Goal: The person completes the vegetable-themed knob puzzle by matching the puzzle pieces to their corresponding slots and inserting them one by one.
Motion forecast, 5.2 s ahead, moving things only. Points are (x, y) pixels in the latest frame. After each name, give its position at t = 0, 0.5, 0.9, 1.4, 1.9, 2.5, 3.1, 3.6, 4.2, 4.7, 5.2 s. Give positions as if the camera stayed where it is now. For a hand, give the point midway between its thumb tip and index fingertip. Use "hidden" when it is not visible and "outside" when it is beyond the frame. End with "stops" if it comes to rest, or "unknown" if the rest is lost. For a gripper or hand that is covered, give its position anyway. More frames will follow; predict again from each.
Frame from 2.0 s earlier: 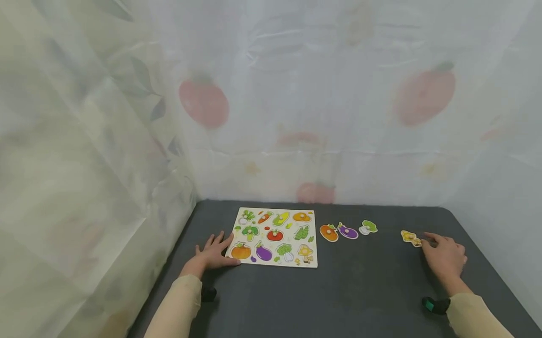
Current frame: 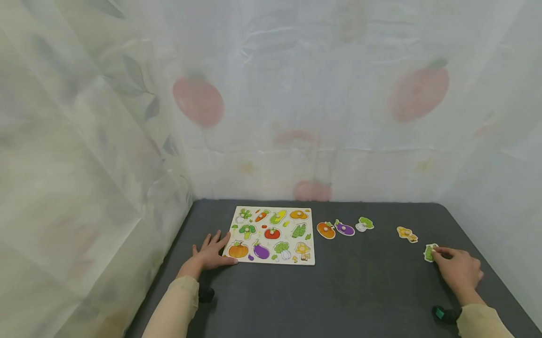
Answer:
green pea pod puzzle piece: (433, 253) (432, 253) (432, 253) (432, 253) (416, 244) (357, 229) (311, 232) (299, 232) stops
right hand: (434, 252) (435, 253) (434, 253) (435, 253) (418, 243) (355, 228) (308, 233) (299, 232) stops

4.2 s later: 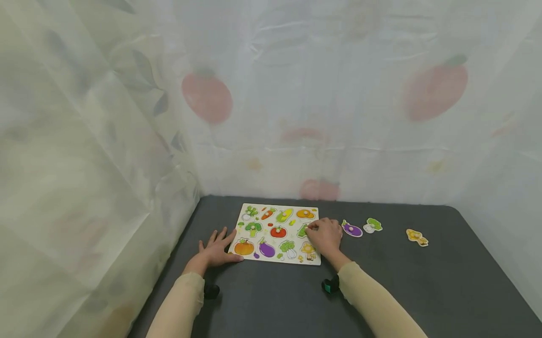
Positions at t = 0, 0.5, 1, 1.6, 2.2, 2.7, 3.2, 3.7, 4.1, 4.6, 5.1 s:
right hand: (302, 230) (301, 230) (301, 230) (301, 230) (323, 222) (330, 229) (329, 231) (329, 231) (328, 233) stops

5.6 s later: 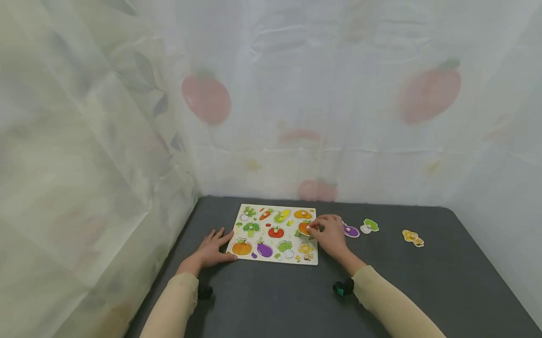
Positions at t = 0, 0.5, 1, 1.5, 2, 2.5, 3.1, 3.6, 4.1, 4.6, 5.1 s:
orange pumpkin puzzle piece: (307, 228) (262, 238) (247, 245) (241, 247) stops
right hand: (303, 230) (257, 238) (243, 245) (238, 247) (234, 248) (235, 248) (246, 239) (308, 220) (346, 218) (356, 224) (348, 230)

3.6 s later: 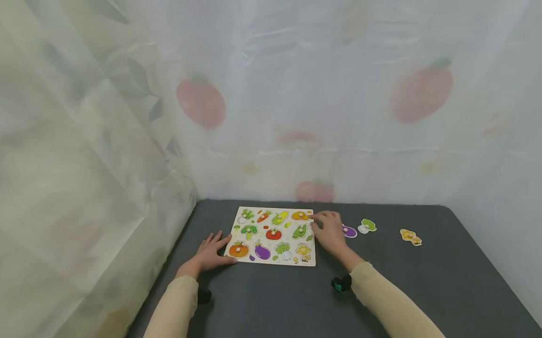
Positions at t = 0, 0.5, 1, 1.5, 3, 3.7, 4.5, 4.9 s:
purple eggplant puzzle piece: (348, 231) (348, 231) (348, 231) (348, 231) (347, 229) (345, 230) (345, 230) (338, 225)
right hand: (305, 221) (343, 219) (354, 225) (346, 230) (342, 229) (342, 230) (342, 231) (335, 227)

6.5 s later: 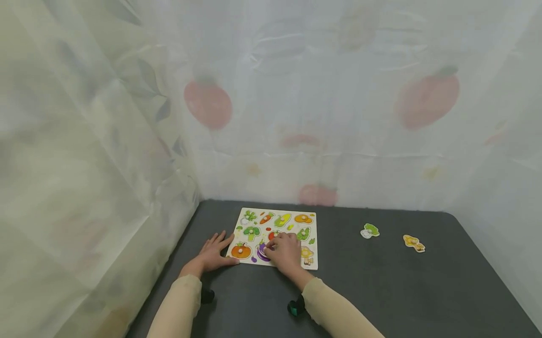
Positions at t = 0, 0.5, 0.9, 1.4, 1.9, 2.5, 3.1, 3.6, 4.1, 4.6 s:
right hand: (260, 251) (258, 253) (257, 253) (257, 254) (256, 254) (257, 251) (314, 227) (362, 228) (367, 232) (368, 233)

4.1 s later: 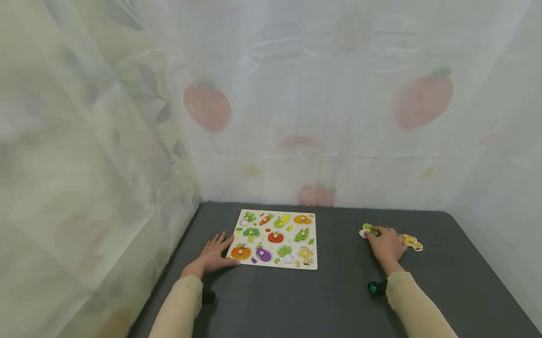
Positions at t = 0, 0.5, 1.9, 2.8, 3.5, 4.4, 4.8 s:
green and white cabbage puzzle piece: (368, 231) (367, 231) (367, 230) (328, 227) (295, 245) (286, 253) (286, 254)
right hand: (366, 231) (367, 232) (368, 233) (326, 229) (291, 247) (282, 255) (281, 256)

